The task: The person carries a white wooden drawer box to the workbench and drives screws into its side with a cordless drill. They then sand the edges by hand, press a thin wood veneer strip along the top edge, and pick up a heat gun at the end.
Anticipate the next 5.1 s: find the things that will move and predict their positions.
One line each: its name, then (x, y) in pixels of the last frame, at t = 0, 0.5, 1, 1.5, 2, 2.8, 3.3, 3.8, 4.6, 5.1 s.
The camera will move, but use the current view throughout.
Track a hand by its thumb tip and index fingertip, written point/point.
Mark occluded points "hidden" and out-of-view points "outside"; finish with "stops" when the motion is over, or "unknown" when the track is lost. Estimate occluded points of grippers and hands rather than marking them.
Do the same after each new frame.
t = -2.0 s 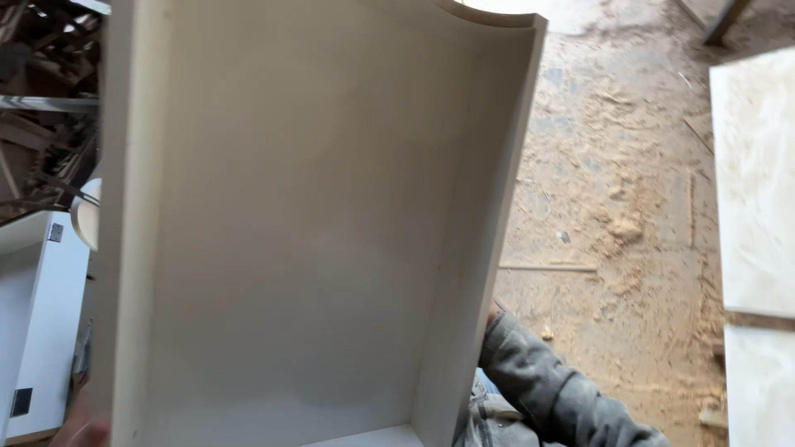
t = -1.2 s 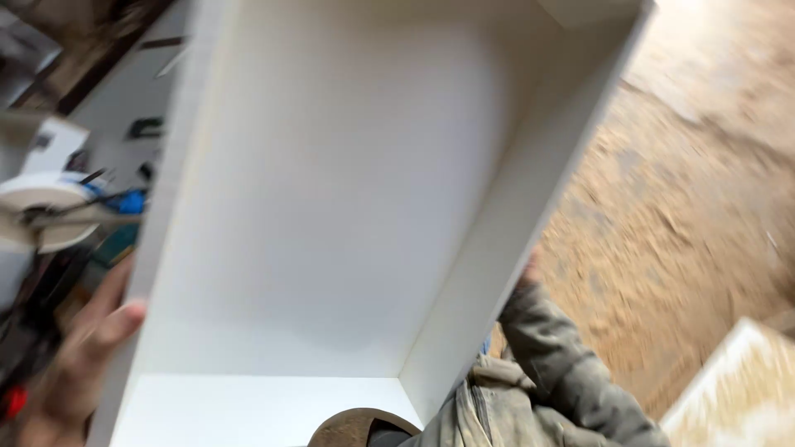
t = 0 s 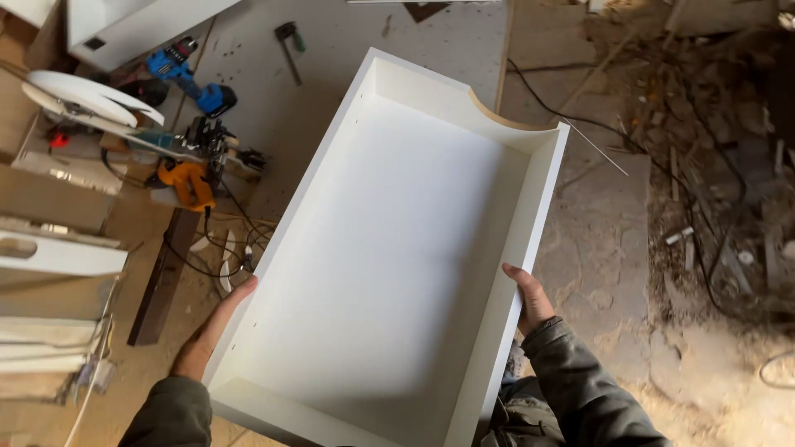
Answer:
white wooden drawer box: (395, 258) (416, 190) (427, 148) (411, 123) (411, 110) (354, 185) stops
left hand: (246, 280)/(247, 287) (289, 226)/(302, 237) (326, 206)/(314, 221) (338, 275)/(324, 295) (446, 270)/(440, 281) (440, 292)/(441, 281) (457, 397)/(454, 378) outside outside (252, 415)/(264, 408)
right hand: (509, 266)/(493, 260) (509, 172)/(498, 177) (509, 136)/(503, 143) (491, 120)/(494, 140) (496, 94)/(495, 112) (493, 127)/(503, 149) (485, 295)/(491, 301) (387, 407)/(401, 400) (356, 426)/(368, 392) (378, 443)/(383, 401)

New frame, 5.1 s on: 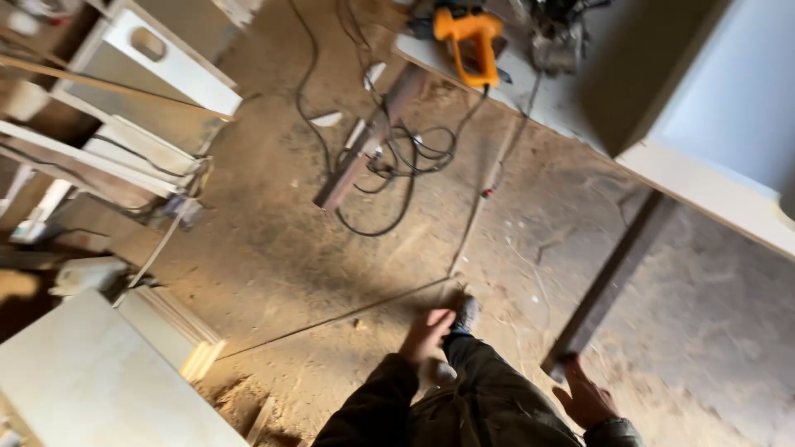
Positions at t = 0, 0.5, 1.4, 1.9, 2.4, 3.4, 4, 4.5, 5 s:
folded dark sandpaper: hidden hidden (487, 79) (491, 79) (526, 73) (630, 196) (695, 212) (709, 225) (749, 230)
left hand: (450, 318)/(452, 315) (468, 265)/(466, 271) (458, 100)/(457, 117) (449, 92)/(450, 107) (468, 81)/(460, 121) (657, 171)/(680, 181) (719, 121)/(726, 116) (717, 118)/(723, 112) (723, 112)/(728, 106)
right hand: (555, 393)/(567, 355) (542, 349)/(555, 333) (493, 79)/(501, 74) (496, 77)/(502, 81) (530, 97)/(532, 69) (647, 204)/(632, 201) (720, 215)/(711, 225) (735, 229)/(729, 238) (761, 227)/(757, 238)

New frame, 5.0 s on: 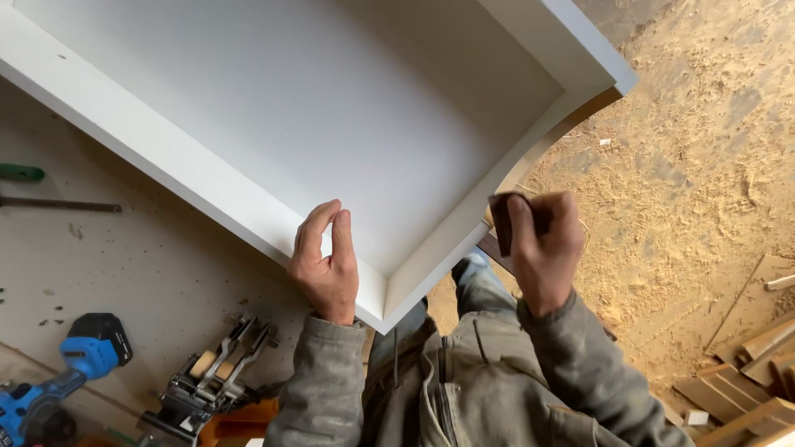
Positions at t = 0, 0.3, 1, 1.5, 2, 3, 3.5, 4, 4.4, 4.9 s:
folded dark sandpaper: (506, 221) (511, 214) (538, 258) (533, 258) (529, 268) (478, 262) (470, 248) (472, 245) stops
left hand: (342, 214)/(335, 204) (343, 215)/(337, 205) (484, 234)/(489, 205) (481, 219)/(478, 216) (467, 223)/(463, 219) (448, 196)/(441, 195) (351, 222)/(341, 214) stops
right hand: (507, 217)/(520, 227) (516, 201)/(530, 211) (549, 238)/(556, 243) (543, 241)/(549, 241) (535, 252)/(540, 252) (486, 245)/(490, 246) (479, 220)/(491, 230) (483, 220)/(495, 229) stops

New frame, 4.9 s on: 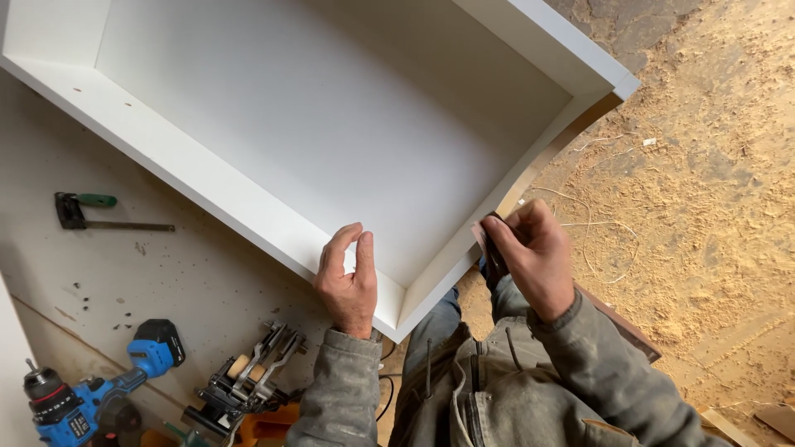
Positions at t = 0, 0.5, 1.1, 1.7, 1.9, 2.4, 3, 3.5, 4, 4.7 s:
folded dark sandpaper: (488, 246) (488, 245) (549, 300) (548, 289) (544, 285) (512, 268) (497, 260) stops
left hand: (366, 235)/(358, 226) (366, 235)/(358, 226) (490, 239)/(487, 215) (469, 208)/(467, 209) (423, 210)/(411, 205) (438, 211)/(442, 222) (422, 245)/(403, 230) (421, 245)/(402, 227) (423, 250)/(404, 230) (419, 251)/(401, 231)
right hand: (496, 225)/(513, 236) (496, 228)/(511, 235) (550, 275)/(557, 282) (554, 268)/(559, 274) (550, 266)/(555, 271) (526, 254)/(527, 251) (495, 234)/(508, 243) (495, 237)/(507, 243) (497, 236)/(510, 240) (498, 235)/(518, 243)

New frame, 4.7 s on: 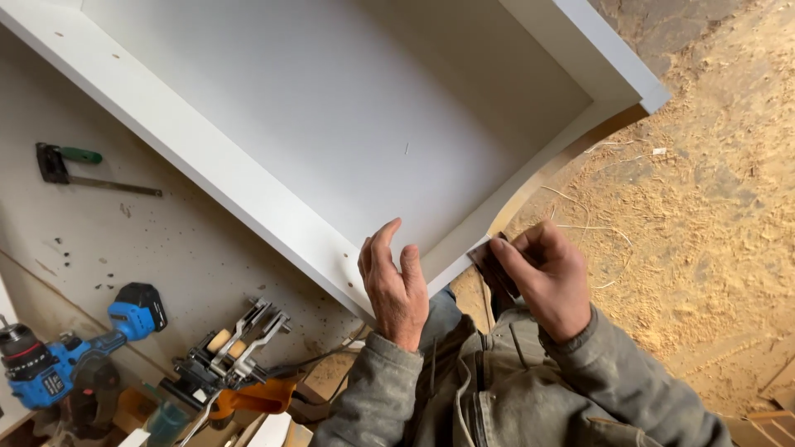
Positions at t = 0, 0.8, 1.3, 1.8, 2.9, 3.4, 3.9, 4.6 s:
folded dark sandpaper: (492, 266) (485, 272) (477, 265) (478, 255) (479, 259) stops
left hand: (413, 248)/(396, 223) (411, 248)/(399, 222) (411, 246)/(403, 223) stops

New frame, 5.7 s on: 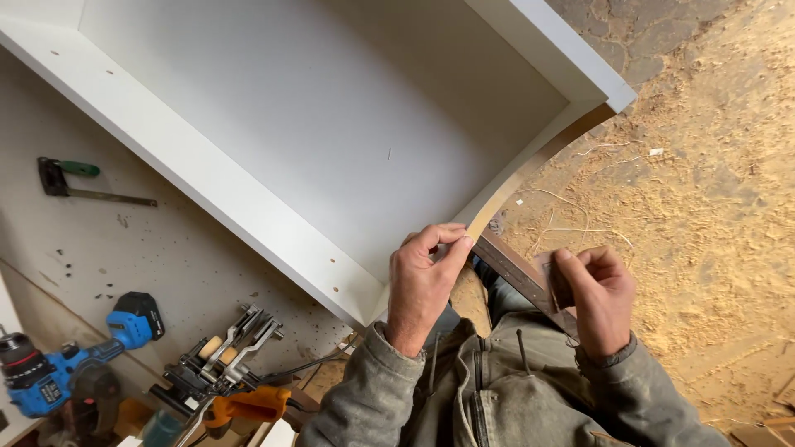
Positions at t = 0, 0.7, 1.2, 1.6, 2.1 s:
folded dark sandpaper: (554, 279) (564, 270) (568, 168) (536, 166) (604, 299)
left hand: (467, 240)/(465, 234) (491, 260)/(459, 208) (487, 229)/(462, 193) (492, 215)/(460, 183) (457, 244)/(407, 214)
right hand: (567, 254)/(575, 269) (568, 247)/(565, 252) (581, 157)/(587, 158) (547, 142)/(558, 159) (603, 283)/(613, 288)

